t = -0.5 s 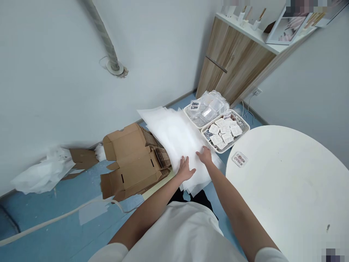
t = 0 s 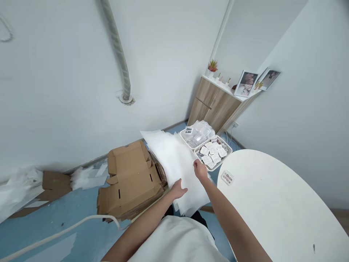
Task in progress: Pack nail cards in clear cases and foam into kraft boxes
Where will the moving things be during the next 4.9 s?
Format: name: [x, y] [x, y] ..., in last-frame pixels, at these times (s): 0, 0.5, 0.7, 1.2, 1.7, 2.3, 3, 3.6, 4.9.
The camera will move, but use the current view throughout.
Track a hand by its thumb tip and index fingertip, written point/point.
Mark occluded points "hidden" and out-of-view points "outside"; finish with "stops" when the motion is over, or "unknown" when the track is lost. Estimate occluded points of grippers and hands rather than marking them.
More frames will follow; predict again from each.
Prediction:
white foam sheet: [177, 164] [176, 165] [176, 163] [175, 162] [173, 160] [237, 207] [263, 237] [261, 230] [263, 233]
left hand: [187, 190]/[181, 179] [186, 195]/[181, 185] [187, 194]/[182, 185] [188, 192]/[183, 184] [185, 178]/[177, 170] [234, 201]/[225, 187] [251, 232]/[245, 216] [251, 245]/[254, 232] [228, 184]/[224, 177]
right hand: [196, 166]/[193, 165] [193, 171]/[191, 168] [195, 169]/[192, 168] [195, 173]/[191, 173] [197, 172]/[190, 168] [273, 221]/[270, 208] outside/[296, 255] outside/[270, 254] [233, 188]/[233, 181]

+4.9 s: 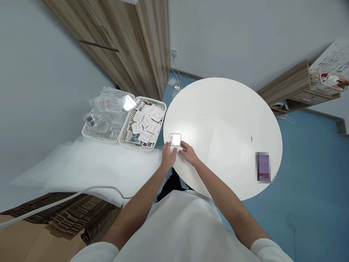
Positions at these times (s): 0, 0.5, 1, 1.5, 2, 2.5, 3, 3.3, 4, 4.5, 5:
white foam sheet: [218, 162] [218, 162] [218, 162] [218, 162] [221, 159] [222, 161] [220, 156] [219, 155] [220, 156] [223, 169] [221, 162]
clear case with nail card: [175, 139] [199, 149] [225, 169] [226, 175] [226, 175] [226, 175] [226, 175] [226, 175] [225, 174] [230, 194] [227, 181]
left hand: [175, 148]/[170, 142] [194, 158]/[192, 150] [220, 178]/[219, 174] [211, 186]/[213, 180] [214, 189]/[215, 182] [215, 185]/[214, 184] [209, 174]/[208, 175] [210, 174]/[212, 169] [217, 182]/[220, 178] [224, 196]/[224, 190] [223, 175]/[219, 171]
right hand: [179, 151]/[179, 141] [202, 164]/[204, 152] [228, 185]/[227, 173] [224, 190]/[222, 184] [227, 187]/[224, 187] [232, 192]/[232, 190] [232, 175]/[232, 177] [231, 175]/[230, 171] [224, 181]/[223, 176] [230, 196]/[230, 191] [229, 174]/[228, 174]

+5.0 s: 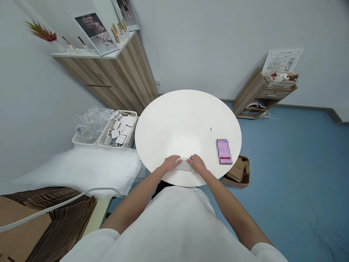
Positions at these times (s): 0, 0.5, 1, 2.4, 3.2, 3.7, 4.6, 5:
white foam sheet: [185, 153] [184, 155] [185, 158] [186, 157] [183, 159] [186, 160] [187, 155] [185, 155]
left hand: [180, 160]/[180, 160] [172, 159]/[169, 156] [183, 175]/[185, 164] [184, 171]/[186, 162] [178, 165]/[169, 162] [176, 162]/[172, 158] [188, 171]/[191, 165] [180, 169]/[183, 163]
right hand: [188, 159]/[189, 162] [199, 161]/[198, 157] [189, 176]/[187, 168] [195, 161]/[201, 156] [193, 163]/[189, 160] [199, 163]/[201, 157] [191, 161]/[189, 157] [187, 161]/[188, 158]

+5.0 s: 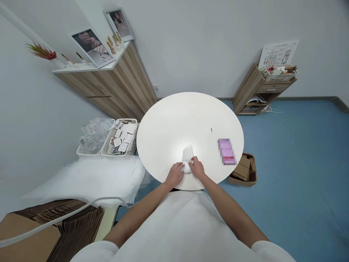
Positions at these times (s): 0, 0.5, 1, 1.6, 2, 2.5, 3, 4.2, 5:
white foam sheet: [188, 159] [186, 160] [182, 171] [183, 166] [183, 166] [182, 166] [183, 165] [151, 146] [145, 140]
left hand: [183, 174]/[186, 167] [182, 178]/[187, 167] [178, 180]/[180, 176] [178, 168]/[177, 166] [175, 169]/[174, 165] [177, 172]/[174, 167] [179, 171]/[176, 166] [146, 155]/[145, 149] [143, 156]/[141, 149]
right hand: [190, 165]/[191, 162] [188, 172]/[186, 164] [183, 181]/[181, 172] [183, 168]/[188, 163] [188, 173]/[194, 166] [190, 180]/[193, 174] [187, 173]/[188, 166] [152, 150]/[156, 145] [149, 152]/[154, 149]

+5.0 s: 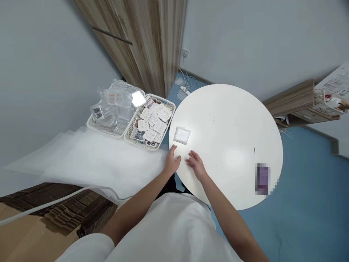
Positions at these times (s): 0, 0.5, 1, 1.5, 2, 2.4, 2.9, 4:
kraft cardboard box blank: [33, 240] [33, 240] [33, 240] [33, 240] [33, 240] [29, 249] [23, 249] outside
left hand: [179, 156]/[176, 145] [187, 170]/[185, 164] [191, 199]/[185, 189] [158, 220]/[154, 208] outside outside/[56, 261] outside outside
right hand: [191, 158]/[191, 151] [203, 184]/[200, 179] [211, 193]/[207, 188] [187, 196]/[184, 189] [97, 242]/[83, 233] [75, 229]/[66, 221] [59, 227]/[66, 219] outside/[19, 255]

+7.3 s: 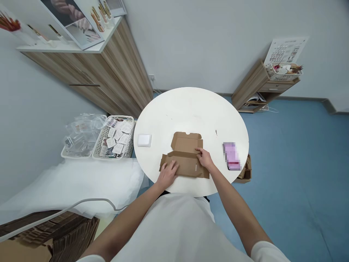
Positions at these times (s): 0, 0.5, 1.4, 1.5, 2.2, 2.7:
kraft cardboard box blank: [185, 157] [186, 160] [182, 163] [182, 164] [180, 163] [178, 165]
left hand: [176, 175]/[180, 165] [178, 177]/[183, 158] [169, 177]/[169, 167] [169, 175]/[170, 168] [165, 170]/[165, 166] [167, 187]/[166, 163]
right hand: [199, 156]/[196, 149] [190, 177]/[194, 157] [184, 183]/[186, 161] [184, 183]/[186, 161] [183, 186]/[184, 163] [183, 186]/[181, 164]

